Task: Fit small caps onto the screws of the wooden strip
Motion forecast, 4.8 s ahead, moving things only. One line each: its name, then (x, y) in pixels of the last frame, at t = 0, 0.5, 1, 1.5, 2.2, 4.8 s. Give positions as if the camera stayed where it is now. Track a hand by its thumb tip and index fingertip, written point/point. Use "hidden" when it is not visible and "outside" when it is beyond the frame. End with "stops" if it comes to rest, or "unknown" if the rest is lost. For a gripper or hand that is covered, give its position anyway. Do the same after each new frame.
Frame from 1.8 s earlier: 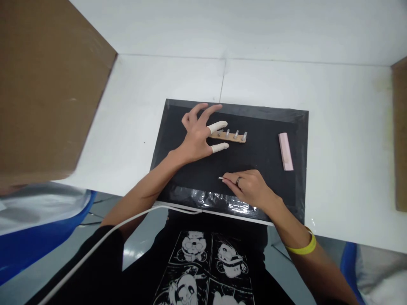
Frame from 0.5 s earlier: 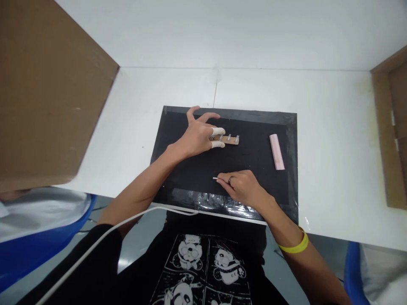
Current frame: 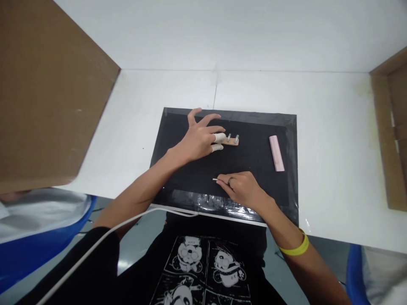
thin white stick: (215, 180) (215, 180) (217, 178) (218, 179) (233, 174) hidden
small translucent cap: (220, 142) (214, 156) (206, 165) (207, 165) (208, 166) (226, 192)
left hand: (222, 142)/(223, 144) (219, 162)/(215, 154) (210, 171)/(206, 159) (207, 168)/(206, 161) (208, 166)/(208, 166) (226, 193)/(225, 194)
right hand: (218, 181)/(221, 185) (218, 181)/(221, 186) (220, 181)/(219, 182) (221, 181)/(219, 182) (234, 175)/(238, 181) unknown

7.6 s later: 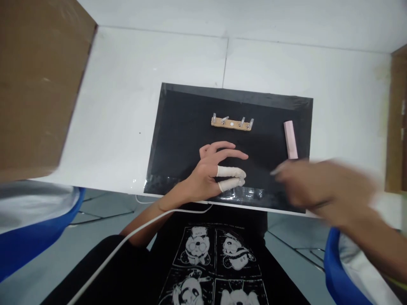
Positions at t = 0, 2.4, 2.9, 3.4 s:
thin white stick: (275, 172) hidden (244, 208) hidden

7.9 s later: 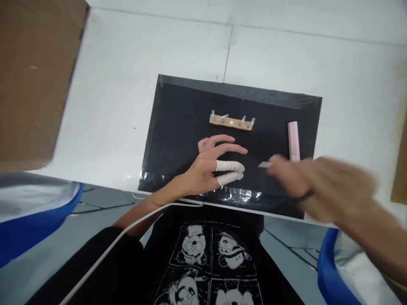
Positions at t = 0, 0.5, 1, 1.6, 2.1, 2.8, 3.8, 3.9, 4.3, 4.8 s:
thin white stick: (265, 164) (234, 213) (235, 178) stops
small translucent cap: (242, 173) (240, 169) (239, 129) (238, 122) (238, 122) (236, 120) stops
left hand: (242, 173)/(242, 173) (240, 170)/(239, 171) (235, 128)/(236, 129) (235, 121)/(235, 120) (237, 121)/(235, 120) (235, 122)/(236, 118) (236, 131)/(237, 112) (238, 131)/(240, 114) (242, 126)/(243, 120) (241, 127)/(240, 122)
right hand: (272, 184)/(259, 176) (254, 207)/(242, 200) (239, 180)/(237, 177) stops

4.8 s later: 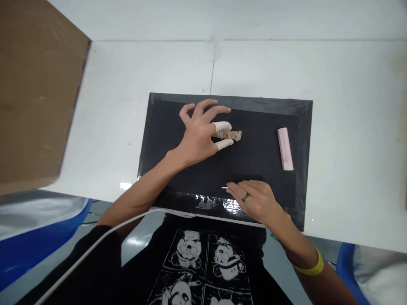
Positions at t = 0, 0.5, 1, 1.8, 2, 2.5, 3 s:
small translucent cap: (229, 134) (229, 134) (231, 134) (233, 131) (230, 129) (199, 170) (205, 167)
left hand: (228, 138)/(228, 132) (230, 135)/(228, 134) (231, 135)/(230, 134) (232, 128)/(237, 129) (233, 132)/(230, 130) (201, 173)/(199, 168) (202, 176)/(203, 159)

